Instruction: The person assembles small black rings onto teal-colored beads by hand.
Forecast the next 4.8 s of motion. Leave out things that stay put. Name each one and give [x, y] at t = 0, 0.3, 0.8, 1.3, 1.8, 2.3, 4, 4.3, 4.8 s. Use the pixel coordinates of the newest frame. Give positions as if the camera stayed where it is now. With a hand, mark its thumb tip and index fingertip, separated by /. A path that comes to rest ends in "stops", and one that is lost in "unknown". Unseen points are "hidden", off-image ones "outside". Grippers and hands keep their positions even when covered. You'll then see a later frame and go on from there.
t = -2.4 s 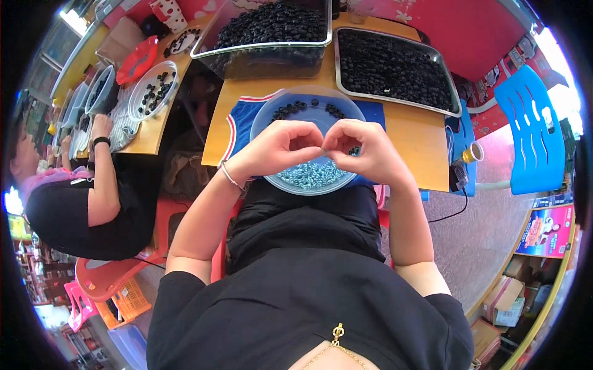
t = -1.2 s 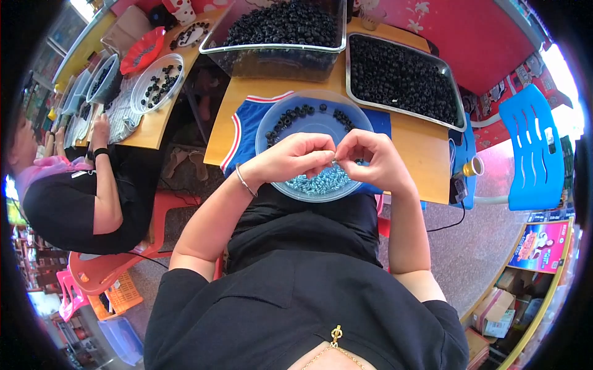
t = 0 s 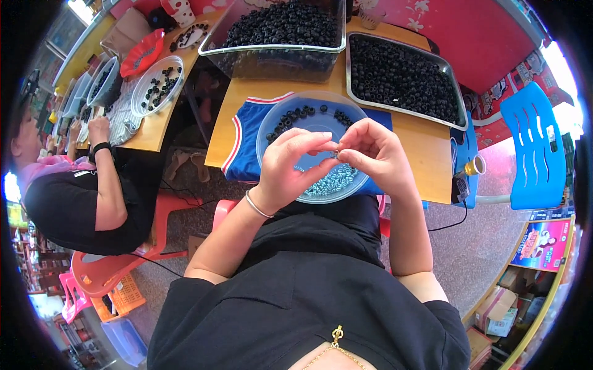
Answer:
small teal bead: [336, 153] [335, 154] [336, 150] [339, 151] [338, 146] [333, 149] [337, 137] stops
left hand: [334, 158]/[330, 133] [335, 157]/[337, 141] [336, 159]/[336, 138] [337, 156]/[334, 146] [337, 149]/[333, 139] [330, 139]/[332, 137] [335, 142]/[333, 131] [329, 138]/[329, 133] [330, 143]/[330, 131]
right hand: [343, 152]/[346, 140] [341, 151]/[346, 138] [345, 152]/[346, 142] [346, 153]/[348, 145] [346, 150]/[348, 144] [343, 150]/[345, 143] [348, 139]/[353, 134] [344, 142]/[346, 139] [341, 140]/[345, 137]

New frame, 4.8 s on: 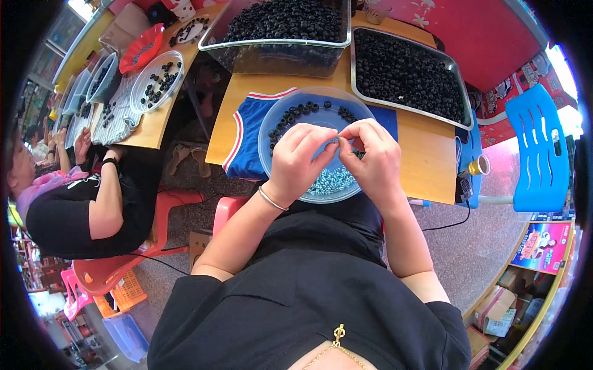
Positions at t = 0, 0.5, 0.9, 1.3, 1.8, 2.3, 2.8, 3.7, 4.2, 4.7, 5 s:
small teal bead: [338, 138] [336, 138] [328, 145] [339, 137] [350, 132] [342, 137] [367, 120] [352, 130] hidden hidden hidden
black ring: hidden hidden hidden hidden hidden hidden hidden [327, 122] [322, 124] [321, 131] [323, 135]
left hand: [334, 141]/[335, 130] [334, 141]/[334, 134] [322, 137]/[327, 139] [326, 137]/[337, 131] [337, 141]/[340, 126] [338, 130]/[339, 118] [330, 111]/[334, 103] [322, 120]/[328, 114] [316, 118]/[326, 113] [313, 125]/[321, 123] [315, 128]/[322, 126]
right hand: [345, 139]/[350, 136] [345, 141]/[350, 139] [341, 146]/[347, 142] [349, 139]/[352, 134] [359, 133]/[363, 129] [346, 141]/[344, 130] [371, 122]/[370, 112] [359, 134]/[361, 130] [362, 151]/[360, 145] [341, 138]/[334, 126] [340, 140]/[338, 126]

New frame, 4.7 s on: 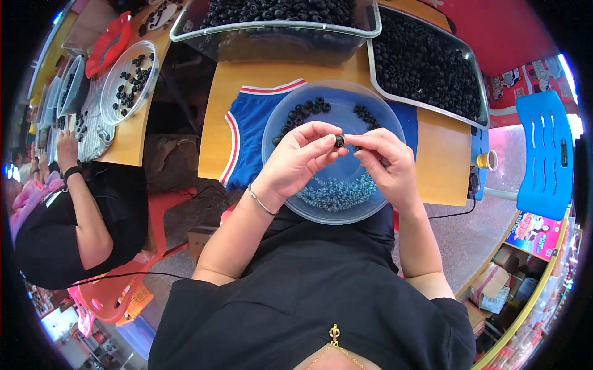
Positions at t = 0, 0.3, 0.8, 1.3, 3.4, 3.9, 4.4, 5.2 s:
black ring: [339, 142] [340, 145] [343, 150] [347, 156] hidden hidden hidden hidden
small black cap: hidden [361, 148] [349, 155] [352, 158] hidden hidden hidden hidden
left hand: [330, 136]/[338, 130] [332, 138]/[339, 133] [336, 143]/[340, 138] [341, 149]/[343, 144] unknown
right hand: [363, 149]/[355, 136] [361, 152]/[360, 136] [350, 159]/[356, 149] [351, 163]/[358, 152] [424, 161]/[428, 155] [425, 163]/[429, 159] [433, 146]/[435, 140] [308, 137]/[302, 131]

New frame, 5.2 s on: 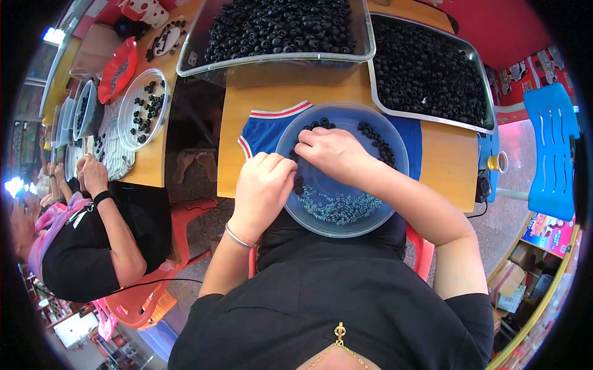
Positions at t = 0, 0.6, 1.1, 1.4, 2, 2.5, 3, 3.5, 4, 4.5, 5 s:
black ring: hidden [345, 160] [352, 160] [344, 163] [352, 168] [348, 169] [342, 173] [342, 174] [296, 156] [279, 163] [306, 164]
small teal bead: hidden [375, 157] [373, 162] [362, 169] [355, 171] [352, 171] [344, 174] [348, 174] hidden hidden hidden
left hand: [295, 174]/[294, 169] [331, 162]/[337, 147] [355, 165]/[354, 155] [337, 159]/[345, 151] [344, 160]/[353, 155] [339, 161]/[347, 159] [336, 167]/[341, 163] [332, 166]/[339, 160] [290, 154]/[296, 143] [274, 162]/[277, 151] [301, 162]/[305, 153]
right hand: [316, 155]/[309, 150] [381, 162]/[383, 155] [378, 163]/[381, 156] [367, 172]/[372, 163] [359, 176]/[367, 168] [357, 175]/[364, 168] [351, 176]/[358, 168] [341, 178]/[355, 170] [351, 167]/[350, 159] [337, 145]/[330, 131] [369, 142]/[363, 125]

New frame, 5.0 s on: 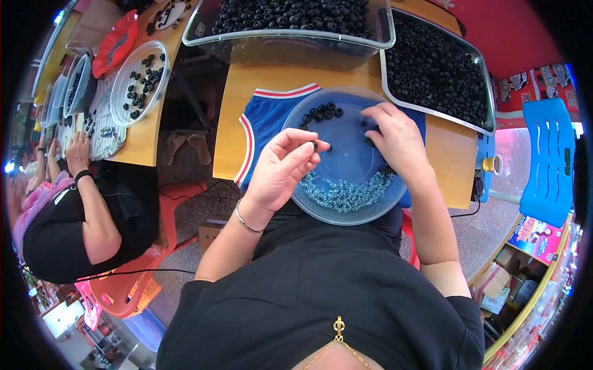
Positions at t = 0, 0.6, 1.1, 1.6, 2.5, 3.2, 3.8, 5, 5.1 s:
black ring: [314, 146] [327, 139] [325, 141] [335, 150] [342, 161] [344, 165] hidden hidden hidden
left hand: [309, 144]/[314, 135] [320, 133]/[332, 125] [319, 136]/[328, 128] [327, 148]/[334, 136] [337, 158]/[340, 146] [342, 159]/[339, 132] [333, 110]/[337, 91] [324, 160]/[324, 152] [323, 161]/[324, 153]
right hand: [375, 130]/[371, 113] [382, 116]/[383, 109] [402, 128]/[395, 114] [348, 159]/[349, 147] [342, 171]/[352, 157] [335, 178]/[341, 152] [331, 181]/[330, 176] [337, 174]/[343, 165] [337, 175]/[343, 166]

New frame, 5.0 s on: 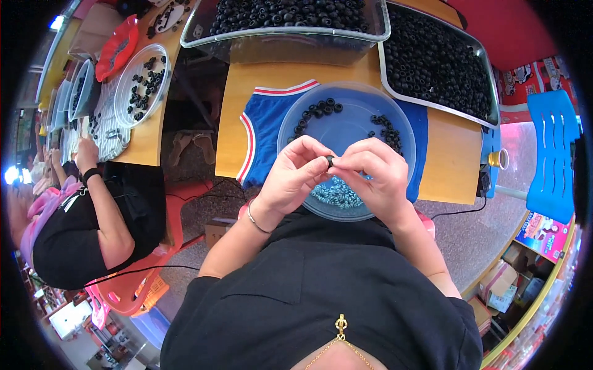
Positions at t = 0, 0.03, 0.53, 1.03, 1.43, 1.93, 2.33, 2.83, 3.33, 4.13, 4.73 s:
black ring: [329, 162] [329, 162] [301, 149] [324, 152] [334, 160] [331, 126] [328, 96] hidden hidden hidden hidden
black ring: hidden hidden hidden hidden hidden hidden hidden hidden hidden [332, 151] [346, 157]
left hand: [323, 156]/[324, 148] [323, 157]/[324, 149] [297, 151]/[300, 137] [313, 149]/[325, 135] [325, 158]/[330, 145] [336, 177]/[337, 140] [320, 88]/[318, 79] [306, 125]/[307, 120] [298, 147]/[298, 145] [328, 154]/[339, 136] [339, 156]/[345, 143]
right hand: [337, 170]/[343, 161] [336, 170]/[342, 161] [329, 164]/[329, 155] [344, 160]/[344, 148] [340, 171]/[347, 159] [337, 191]/[342, 175] [355, 167]/[358, 136] [323, 160]/[315, 151] [312, 162]/[309, 153] [367, 155]/[359, 148] [358, 160]/[361, 153]

